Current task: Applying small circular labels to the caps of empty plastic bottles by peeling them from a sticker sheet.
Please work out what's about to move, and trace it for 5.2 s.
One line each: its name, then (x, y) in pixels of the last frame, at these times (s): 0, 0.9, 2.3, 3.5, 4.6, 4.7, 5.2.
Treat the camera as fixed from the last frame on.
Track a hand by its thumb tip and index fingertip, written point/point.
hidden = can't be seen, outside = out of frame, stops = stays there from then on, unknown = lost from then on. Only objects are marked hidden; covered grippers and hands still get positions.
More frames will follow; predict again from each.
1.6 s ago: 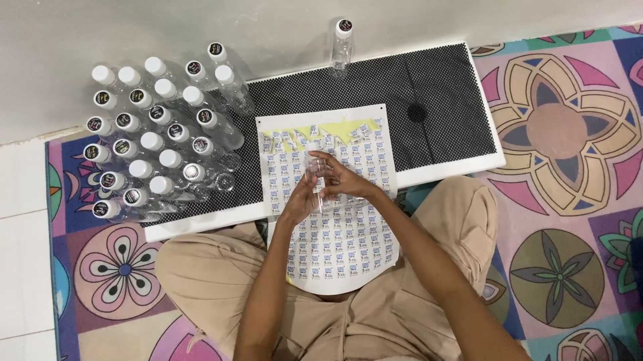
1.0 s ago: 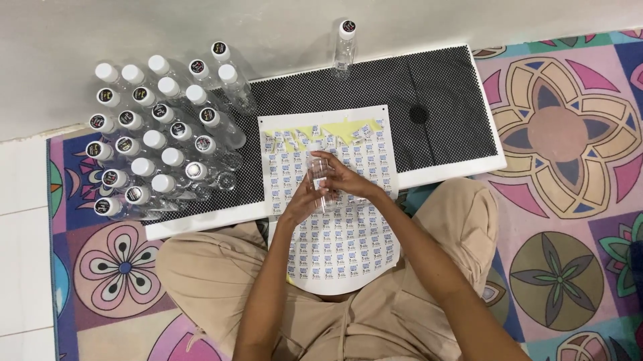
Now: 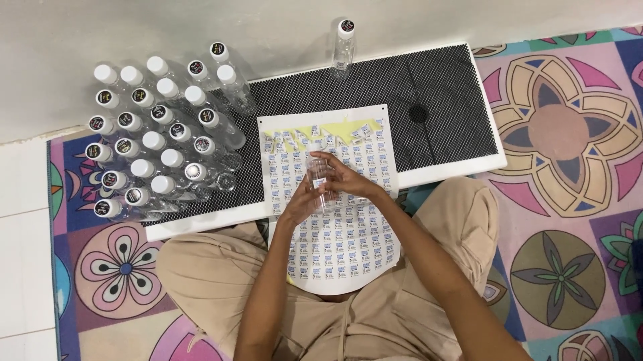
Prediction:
left hand: (328, 187)/(327, 164) (332, 192)/(327, 167) (316, 177)/(327, 163) (319, 174)/(328, 163) (323, 179)/(327, 164) (324, 179)/(327, 163) (331, 194)/(327, 167)
right hand: (319, 190)/(311, 156) (322, 176)/(313, 153) (319, 196)/(311, 156) (319, 193)/(309, 153) (319, 197)/(310, 155) (319, 196)/(310, 155) (316, 183)/(309, 153)

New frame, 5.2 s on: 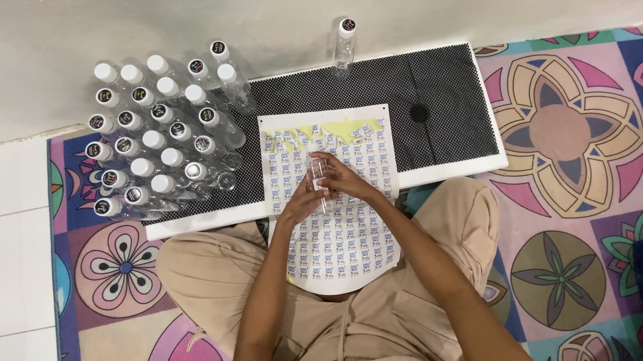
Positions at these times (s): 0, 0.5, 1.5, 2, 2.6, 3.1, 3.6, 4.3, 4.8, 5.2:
left hand: (332, 193)/(327, 166) (322, 176)/(326, 160) (324, 179)/(327, 160) (329, 184)/(328, 162) (319, 176)/(325, 161) (329, 187)/(328, 164) (325, 183)/(328, 164) (331, 189)/(327, 167) (324, 175)/(329, 161) (332, 187)/(329, 163)
right hand: (317, 182)/(310, 153) (319, 196)/(312, 154) (319, 189)/(310, 155) (323, 187)/(314, 154) (320, 197)/(310, 154) (322, 187)/(313, 153) (318, 189)/(310, 155) (321, 177)/(313, 153) (320, 192)/(310, 155) (324, 179)/(315, 154)

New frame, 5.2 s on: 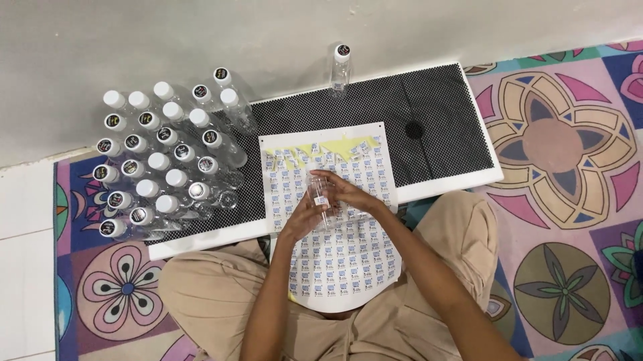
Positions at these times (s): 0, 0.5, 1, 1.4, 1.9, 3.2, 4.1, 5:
left hand: (331, 204)/(328, 181) (317, 191)/(325, 181) (330, 205)/(326, 183) (325, 201)/(326, 180) (325, 198)/(326, 181) (325, 200)/(326, 181) (321, 195)/(328, 179) (330, 206)/(328, 183)
right hand: (323, 196)/(314, 171) (322, 215)/(310, 174) (325, 191)/(313, 172) (320, 202)/(310, 173) (322, 214)/(311, 172) (324, 216)/(311, 174) (321, 203)/(311, 174) (322, 201)/(311, 174)

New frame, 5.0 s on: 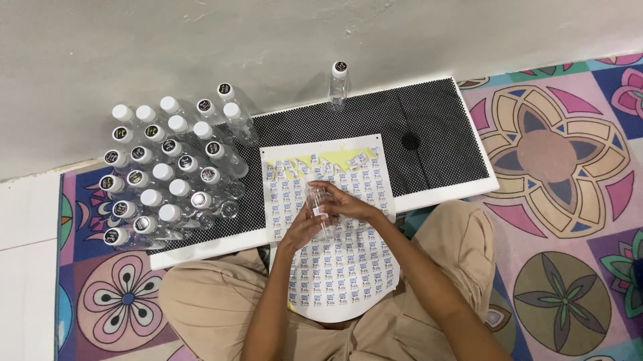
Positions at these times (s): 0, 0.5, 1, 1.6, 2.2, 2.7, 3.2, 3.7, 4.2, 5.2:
left hand: (328, 215)/(326, 193) (320, 203)/(325, 190) (330, 215)/(326, 190) (324, 206)/(325, 187) (322, 205)/(326, 189) (329, 214)/(326, 189) (319, 206)/(322, 190) (328, 214)/(325, 189) (319, 203)/(323, 190) (327, 217)/(324, 190)
right hand: (320, 210)/(310, 184) (321, 225)/(310, 184) (319, 206)/(309, 183) (319, 224)/(309, 184) (318, 217)/(308, 184) (320, 206)/(310, 183) (319, 224)/(308, 185) (319, 207)/(310, 184) (321, 224)/(310, 185) (318, 214)/(308, 184)

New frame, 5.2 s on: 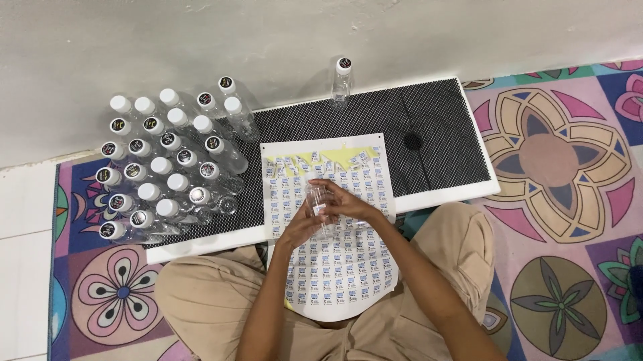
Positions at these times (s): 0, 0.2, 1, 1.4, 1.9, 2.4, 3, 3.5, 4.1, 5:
left hand: (328, 216)/(325, 189) (320, 199)/(326, 186) (330, 216)/(326, 190) (322, 200)/(328, 187) (331, 216)/(328, 188) (323, 205)/(327, 188) (326, 208)/(327, 188) (328, 208)/(327, 189) (316, 198)/(326, 186) (316, 199)/(326, 184)

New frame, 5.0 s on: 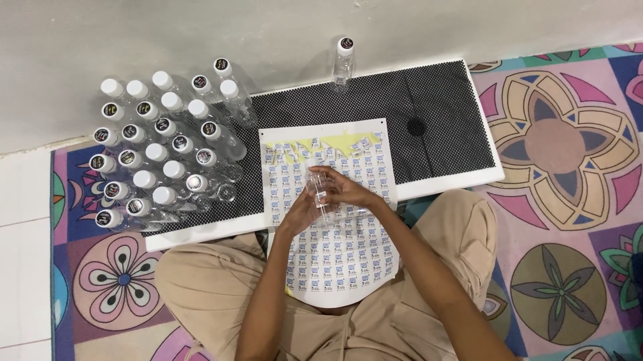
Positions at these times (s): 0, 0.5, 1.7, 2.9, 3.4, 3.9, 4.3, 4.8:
left hand: (315, 186)/(326, 171) (330, 197)/(329, 175) (327, 193)/(327, 172) (332, 200)/(329, 175) (317, 185)/(326, 174) (327, 198)/(327, 176) (332, 207)/(328, 176) (325, 193)/(327, 175)
right hand: (319, 204)/(310, 171) (323, 199)/(313, 169) (320, 204)/(310, 169) (321, 190)/(310, 168) (321, 207)/(311, 169) (320, 206)/(310, 169) (321, 198)/(310, 169) (322, 210)/(311, 170)

